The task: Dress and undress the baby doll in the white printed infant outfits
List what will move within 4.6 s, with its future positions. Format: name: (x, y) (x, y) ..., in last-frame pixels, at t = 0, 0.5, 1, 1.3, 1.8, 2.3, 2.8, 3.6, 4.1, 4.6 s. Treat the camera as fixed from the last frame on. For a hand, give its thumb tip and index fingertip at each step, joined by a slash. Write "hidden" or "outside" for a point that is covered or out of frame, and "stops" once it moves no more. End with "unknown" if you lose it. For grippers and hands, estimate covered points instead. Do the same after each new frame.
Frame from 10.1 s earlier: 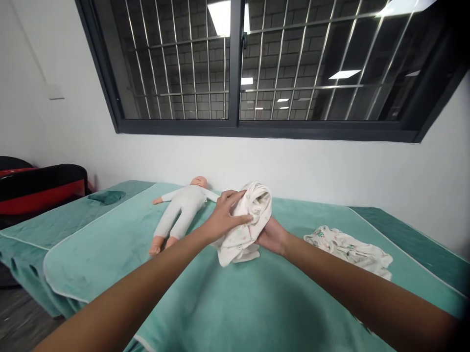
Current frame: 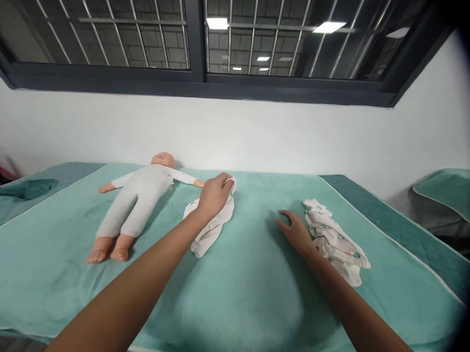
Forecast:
white baby top with teal print: (213, 220) (195, 212) (130, 239) (140, 232) (183, 247) (208, 237) (216, 213) (232, 236) (228, 235) (232, 226)
left hand: (231, 182)/(235, 186) (215, 118)/(224, 129) (102, 133)/(122, 120) (91, 163)/(91, 146) (144, 210)/(146, 187) (182, 198)/(180, 195) (165, 193)/(169, 187) (187, 208)/(188, 201) (214, 215)/(213, 211) (220, 201)/(215, 189)
right hand: (275, 218)/(275, 212) (237, 174)/(265, 148) unknown

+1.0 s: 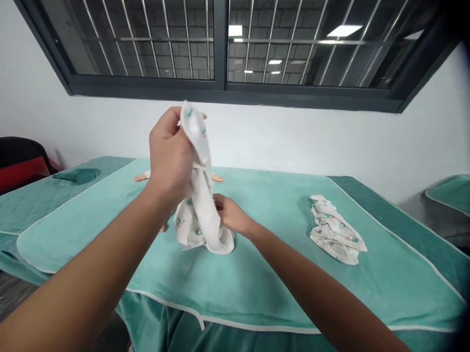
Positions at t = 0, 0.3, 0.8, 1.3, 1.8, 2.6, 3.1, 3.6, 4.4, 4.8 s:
white baby top with teal print: (200, 191) (188, 200) (215, 216) (234, 208) (238, 195) (248, 218) (242, 220) (246, 212) (245, 204) (246, 206)
left hand: (195, 128)/(204, 121) (175, 146)/(179, 136) (188, 186)/(190, 170) (219, 176)/(217, 175) (202, 175)/(205, 171) (212, 192)/(212, 187) (232, 202)/(230, 199) (237, 190)/(232, 181) (236, 186)/(232, 177) (240, 191)/(240, 192)

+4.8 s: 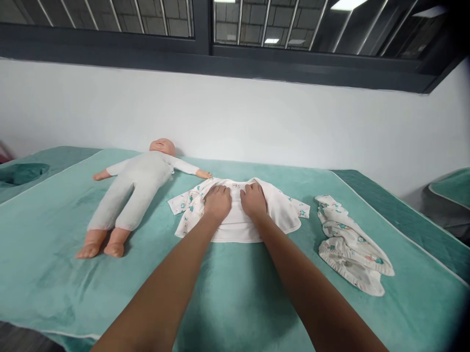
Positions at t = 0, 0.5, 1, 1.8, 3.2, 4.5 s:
left hand: (229, 194)/(229, 194) (233, 193)/(230, 184) (232, 191)/(225, 175) (231, 191)/(224, 182) (211, 229)/(206, 243) (195, 215)/(198, 219)
right hand: (243, 190)/(245, 191) (240, 192)/(246, 184) (242, 191)/(243, 189) (237, 189)/(250, 180) (271, 232)/(269, 234) (297, 201)/(292, 196)

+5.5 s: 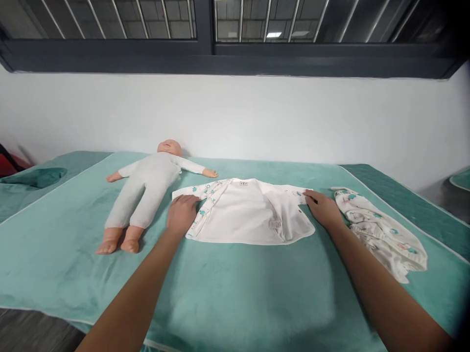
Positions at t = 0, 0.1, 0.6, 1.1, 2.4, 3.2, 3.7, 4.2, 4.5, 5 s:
baby doll with white cloth body: (154, 173) (154, 173) (154, 173) (154, 173) (154, 173) (146, 169) (191, 171) (245, 190) (245, 193) (251, 194)
white baby top with teal print: (245, 212) (244, 211) (246, 216) (247, 219) (255, 220) (273, 224) (273, 224) (273, 224) (273, 224) (203, 221)
left hand: (191, 206)/(202, 200) (191, 205)/(200, 200) (193, 202)/(199, 200) (209, 215)/(209, 203) (185, 213)/(189, 206) (137, 177)/(146, 183) (184, 178)/(192, 175) (238, 200)/(232, 193) (232, 199)/(232, 196) (220, 205)/(223, 201)
right hand: (308, 196)/(302, 193) (310, 197)/(304, 193) (239, 189)/(241, 184) (220, 186)/(226, 180) (209, 191)/(206, 187) unknown

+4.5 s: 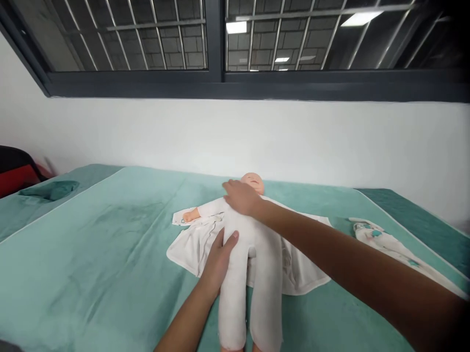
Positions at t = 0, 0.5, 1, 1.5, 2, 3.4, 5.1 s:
baby doll with white cloth body: (251, 230) (257, 231) (273, 233) (271, 224) (296, 245) stops
white baby top with teal print: (206, 244) (204, 245) (217, 250) (221, 242) (228, 234) (240, 233) (225, 222)
left hand: (236, 232)/(237, 225) (223, 235)/(227, 229) (199, 211)/(199, 218) (231, 200)/(232, 210) (231, 203)/(229, 215) (225, 271)/(230, 270) (178, 218)/(180, 205)
right hand: (226, 197)/(225, 193) (217, 205)/(218, 201) (218, 216)/(224, 210) (226, 214)/(226, 212) (292, 216)/(291, 219) (272, 218)/(266, 213) (261, 305)/(232, 292)

